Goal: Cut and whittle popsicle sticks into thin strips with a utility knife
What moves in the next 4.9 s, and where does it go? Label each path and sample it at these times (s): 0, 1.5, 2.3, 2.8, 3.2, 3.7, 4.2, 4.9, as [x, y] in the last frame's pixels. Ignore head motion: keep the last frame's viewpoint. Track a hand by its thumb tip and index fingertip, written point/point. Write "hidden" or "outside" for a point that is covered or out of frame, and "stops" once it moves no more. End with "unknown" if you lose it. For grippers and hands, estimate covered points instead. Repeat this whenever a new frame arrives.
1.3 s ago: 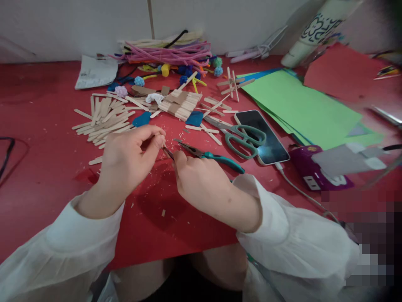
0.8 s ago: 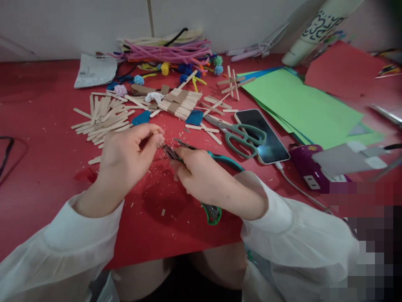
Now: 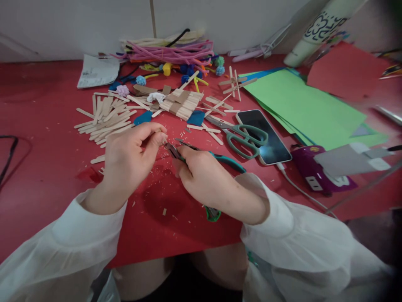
green and black utility knife: [177, 154] [178, 147] [176, 155] [176, 153] [174, 152] [176, 153] [179, 150] [186, 146]
slotted popsicle stick: [165, 140] [160, 130] [166, 148] [169, 149] [169, 150] [168, 149] [167, 134] [172, 123]
left hand: [162, 134]/[167, 134] [150, 122]/[155, 122] [161, 135]/[168, 133] [166, 134]/[169, 130] [165, 133]/[168, 131] [162, 134]/[167, 132] [159, 128]/[162, 128] [169, 134]/[165, 134]
right hand: [181, 163]/[177, 166] [183, 159]/[178, 152] [186, 164]/[181, 163] [189, 163]/[184, 163] [190, 164]/[185, 165] [186, 162]/[183, 164] [185, 159]/[179, 156] [183, 151]/[181, 150]

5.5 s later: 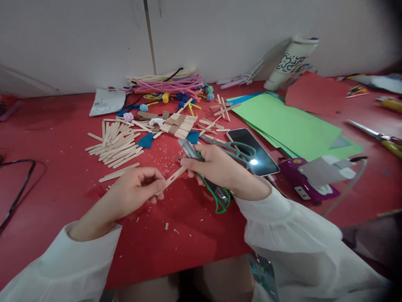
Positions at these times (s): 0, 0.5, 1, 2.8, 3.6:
green and black utility knife: [207, 177] [214, 182] [257, 185] [202, 221] [211, 213]
slotted popsicle stick: [173, 178] [179, 198] [180, 198] stops
left hand: [168, 182]/[162, 193] [164, 197]/[163, 203] [166, 200]/[166, 206] [160, 210]/[169, 218] [156, 214]/[169, 218]
right hand: [180, 161]/[187, 165] [203, 161]/[190, 142] [201, 188]/[189, 182] [181, 211]/[181, 210] [185, 205]/[179, 201]

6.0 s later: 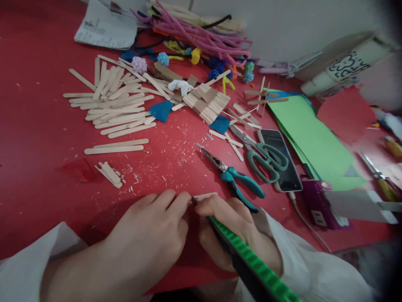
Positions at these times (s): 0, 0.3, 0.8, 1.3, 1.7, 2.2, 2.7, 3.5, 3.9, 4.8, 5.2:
green and black utility knife: [245, 260] [313, 199] [363, 176] [308, 234] [290, 231] [331, 190] [322, 186] [280, 180] [278, 180] [269, 204] [270, 206]
slotted popsicle stick: [200, 198] [198, 198] [208, 175] [212, 155] [216, 143] [213, 142] [230, 161] [209, 177] [188, 194] stops
left hand: [168, 217]/[179, 222] [175, 206]/[175, 216] [197, 180]/[190, 189] [204, 163]/[193, 165] [207, 154]/[193, 155] [206, 165]/[197, 166] [219, 169]/[210, 184] [195, 178]/[179, 195] [178, 197]/[166, 192] [178, 195]/[171, 194] [179, 195]/[172, 196]
right hand: [201, 223]/[205, 228] [246, 182]/[249, 181] [288, 150]/[287, 146] [259, 189]/[275, 187] [248, 185]/[254, 184] [284, 148]/[276, 128] [263, 148]/[272, 127] [235, 163]/[230, 151] [223, 176]/[211, 170] [205, 196]/[200, 199] [205, 197]/[198, 198]

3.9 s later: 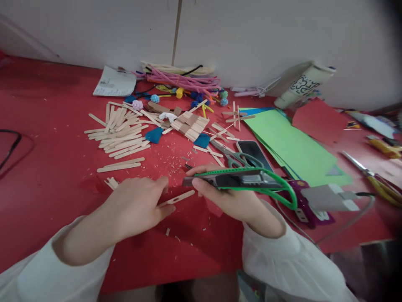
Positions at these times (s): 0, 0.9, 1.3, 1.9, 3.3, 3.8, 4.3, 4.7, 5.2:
green and black utility knife: [243, 180] [237, 201] [237, 202] [232, 201] [215, 195] [158, 197] stops
slotted popsicle stick: [177, 199] [177, 200] [177, 201] [177, 201] [179, 201] [184, 144] [232, 25] [201, 74] [256, 37]
teal-handled needle-nose pliers: [190, 168] [190, 168] [190, 168] [190, 168] [190, 168] [211, 180] [297, 134] [265, 88] [270, 65]
left hand: [168, 201]/[160, 198] [170, 200]/[165, 201] [170, 200]/[165, 202] [172, 200]/[165, 201] [162, 199]/[161, 201] [175, 143]/[169, 140] unknown
right hand: [194, 179]/[189, 176] [184, 195]/[181, 197] [183, 195]/[179, 198] [181, 199]/[177, 203] [194, 172]/[187, 162] [207, 194]/[210, 175] [314, 110]/[272, 116] [241, 95]/[232, 73] [242, 51]/[250, 67]

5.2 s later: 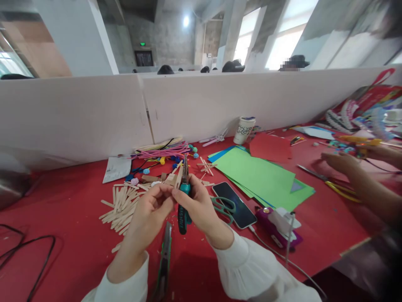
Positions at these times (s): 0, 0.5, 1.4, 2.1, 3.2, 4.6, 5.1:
slotted popsicle stick: [178, 180] [166, 179] [152, 190] [159, 195] [160, 195] [154, 199] [157, 191]
teal-handled needle-nose pliers: [185, 191] [182, 191] [182, 232] [182, 236] [182, 234] [182, 230] [183, 213]
left hand: [176, 195]/[172, 196] [176, 192]/[171, 198] [142, 193]/[142, 206] [148, 199]/[150, 203] [147, 200]/[149, 206] [174, 207]/[172, 205] [169, 199]/[166, 192]
right hand: [173, 191]/[181, 187] [172, 191]/[180, 190] [174, 253]/[175, 240] [171, 263]/[174, 237] [173, 259]/[175, 239] [173, 252]/[173, 238] [179, 223]/[179, 220]

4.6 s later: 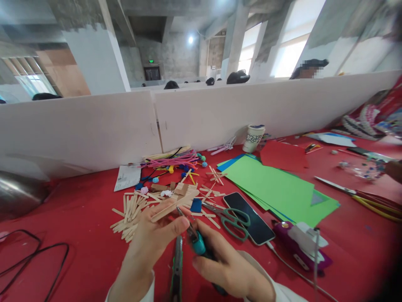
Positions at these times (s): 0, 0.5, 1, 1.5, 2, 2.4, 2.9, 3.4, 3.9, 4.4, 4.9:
slotted popsicle stick: [170, 208] [172, 201] [178, 200] [180, 199] [180, 200] [179, 197] [179, 196] [180, 198] [180, 195] [179, 198] [177, 197]
teal-handled needle-nose pliers: [197, 242] [196, 225] [199, 226] [196, 227] [195, 229] [195, 228] [193, 227] [192, 229] [194, 227] [193, 230] [198, 223]
left hand: [190, 217]/[187, 215] [183, 209]/[179, 202] [172, 207]/[172, 212] [169, 205]/[174, 211] [169, 206]/[174, 210] [171, 206]/[172, 214] [171, 205]/[174, 208] [170, 205]/[175, 208] [172, 203]/[173, 212] [170, 204]/[173, 212] [173, 201]/[175, 211]
right hand: [189, 265]/[188, 250] [192, 235]/[192, 231] [197, 237]/[196, 232] [199, 243]/[195, 235] [198, 246]/[195, 238] [194, 242]/[196, 238] [195, 243]/[196, 236] [197, 246]/[195, 238] [195, 242]/[196, 237] [196, 249]/[195, 242] [197, 232]/[196, 226]

